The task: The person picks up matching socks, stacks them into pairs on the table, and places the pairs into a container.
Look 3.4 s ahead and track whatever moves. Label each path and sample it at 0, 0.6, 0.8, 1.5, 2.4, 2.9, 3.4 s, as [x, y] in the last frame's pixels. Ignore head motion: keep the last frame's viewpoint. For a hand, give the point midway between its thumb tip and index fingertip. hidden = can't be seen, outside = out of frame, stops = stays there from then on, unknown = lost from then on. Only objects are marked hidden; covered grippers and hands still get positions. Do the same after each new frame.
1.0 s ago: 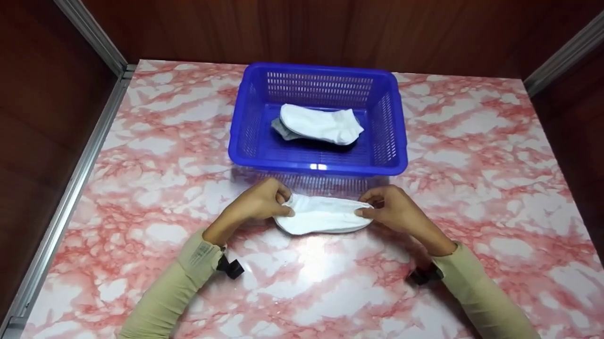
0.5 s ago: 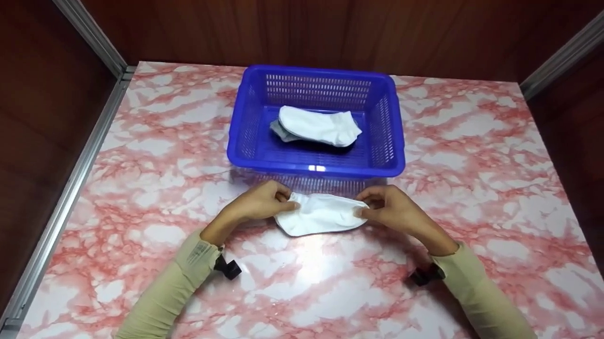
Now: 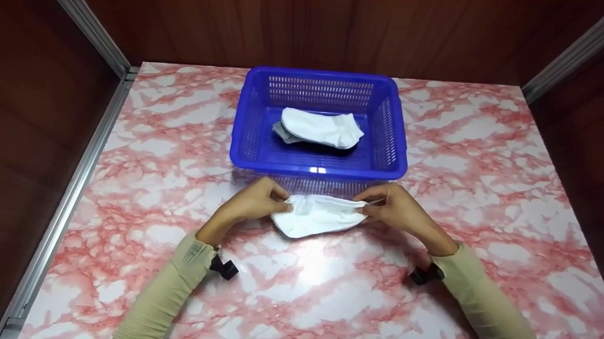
pair of white socks: [319, 216] [324, 201] [324, 182] [322, 145] [319, 115] [316, 120] [316, 124]
left hand: [297, 204] [297, 188] [296, 169] [297, 129] [302, 99] [291, 109] [291, 115]
right hand: [360, 203] [371, 192] [377, 177] [369, 137] [354, 110] [350, 117] [350, 122]

